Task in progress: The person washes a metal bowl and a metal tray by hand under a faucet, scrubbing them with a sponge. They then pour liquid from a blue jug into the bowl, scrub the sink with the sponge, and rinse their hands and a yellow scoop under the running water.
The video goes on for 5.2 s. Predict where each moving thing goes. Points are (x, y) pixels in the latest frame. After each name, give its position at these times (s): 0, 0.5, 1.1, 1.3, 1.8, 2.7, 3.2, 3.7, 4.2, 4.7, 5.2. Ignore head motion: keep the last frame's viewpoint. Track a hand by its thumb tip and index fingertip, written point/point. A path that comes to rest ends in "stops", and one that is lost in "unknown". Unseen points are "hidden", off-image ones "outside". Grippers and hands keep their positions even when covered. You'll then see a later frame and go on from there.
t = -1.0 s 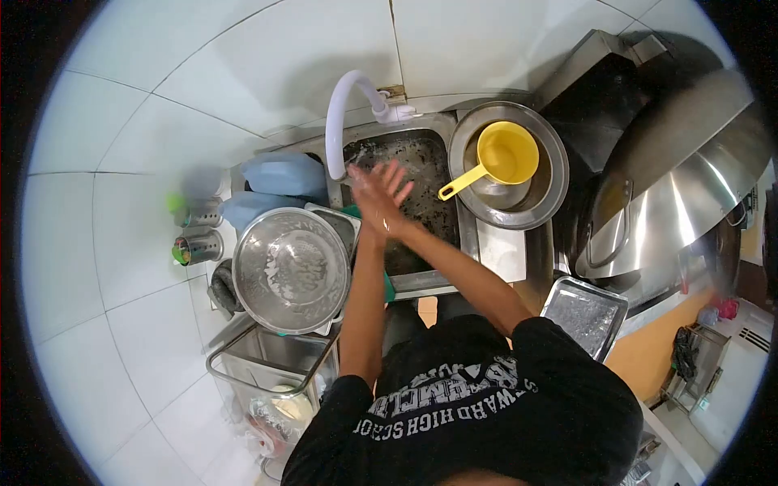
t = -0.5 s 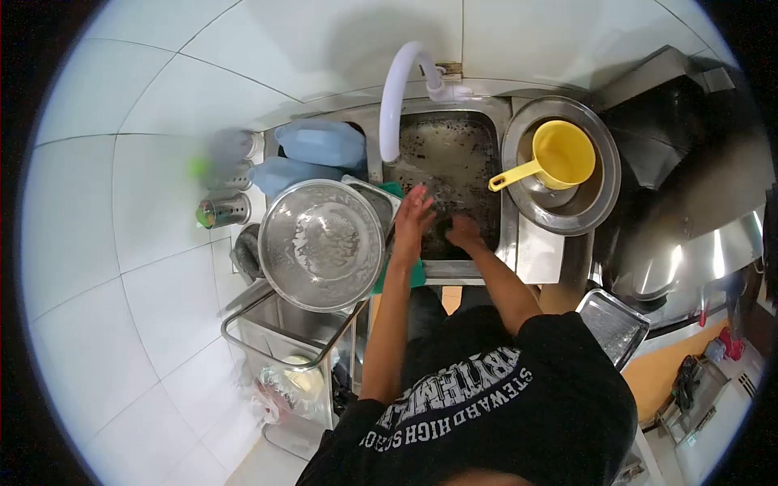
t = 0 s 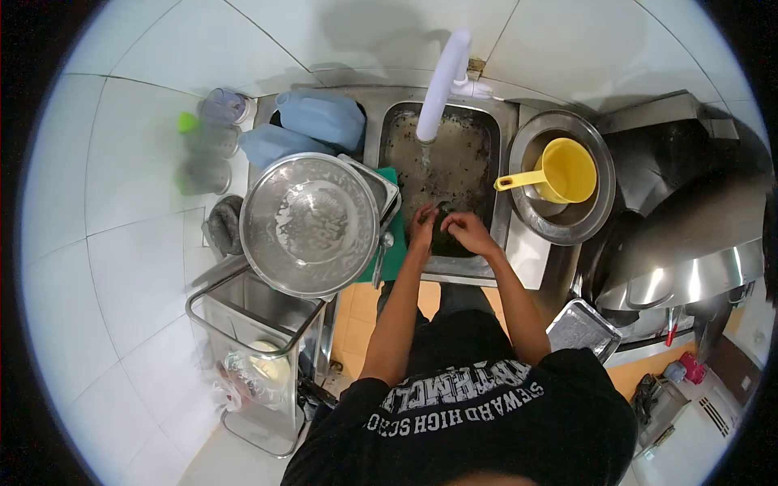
left hand: (438, 208)/(432, 204) (441, 234)/(441, 225) (451, 178)/(442, 175) (457, 177)/(445, 179) (451, 176)/(439, 173) (453, 178)/(441, 172) (456, 180)/(441, 177) (456, 184)/(439, 177) (450, 181)/(441, 177) stops
right hand: (452, 217)/(448, 218) (428, 200)/(429, 188) (434, 203)/(436, 185) (435, 201)/(437, 183) (435, 203)/(435, 182) stops

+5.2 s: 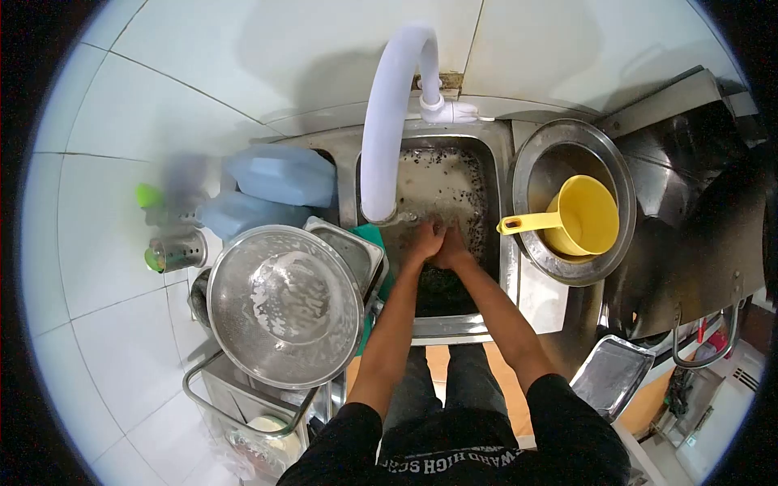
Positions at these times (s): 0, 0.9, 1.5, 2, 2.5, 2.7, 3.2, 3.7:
left hand: (446, 222)/(435, 222) (410, 190)/(415, 180) unknown
right hand: (426, 255)/(426, 227) (409, 196)/(407, 178) (410, 169)/(403, 148) (379, 170)/(404, 155) (408, 148)/(404, 135) (410, 177)/(402, 160) (439, 171)/(423, 151) (450, 254)/(458, 246)

